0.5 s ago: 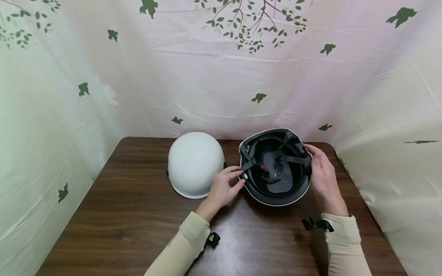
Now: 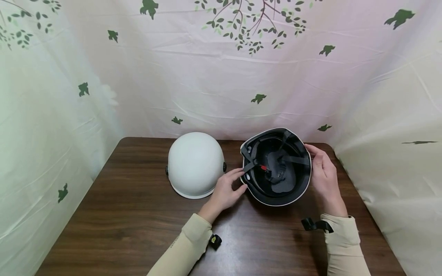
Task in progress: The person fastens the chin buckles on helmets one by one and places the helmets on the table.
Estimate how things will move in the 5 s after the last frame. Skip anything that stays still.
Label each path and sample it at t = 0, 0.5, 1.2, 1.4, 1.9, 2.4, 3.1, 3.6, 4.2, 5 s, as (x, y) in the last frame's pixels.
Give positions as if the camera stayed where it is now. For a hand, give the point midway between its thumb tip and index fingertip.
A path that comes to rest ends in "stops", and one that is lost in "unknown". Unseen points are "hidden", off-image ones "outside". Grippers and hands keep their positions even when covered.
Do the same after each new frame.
left hand: (249, 180) (250, 182) (251, 181) (250, 181) (266, 169) (294, 166) (287, 163) (271, 154) (258, 152) (252, 156)
right hand: (317, 148) (314, 150) (305, 152) (304, 151) (306, 152) (303, 151) (297, 155) stops

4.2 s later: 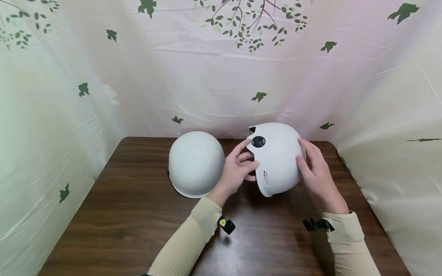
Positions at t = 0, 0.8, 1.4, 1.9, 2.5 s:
white helmet: (277, 159) (273, 160) (269, 161) (267, 164) (265, 168)
left hand: (259, 151) (253, 155) (253, 161) (253, 165) (253, 171)
right hand: (302, 149) (299, 150) (296, 153) (288, 156) (283, 160)

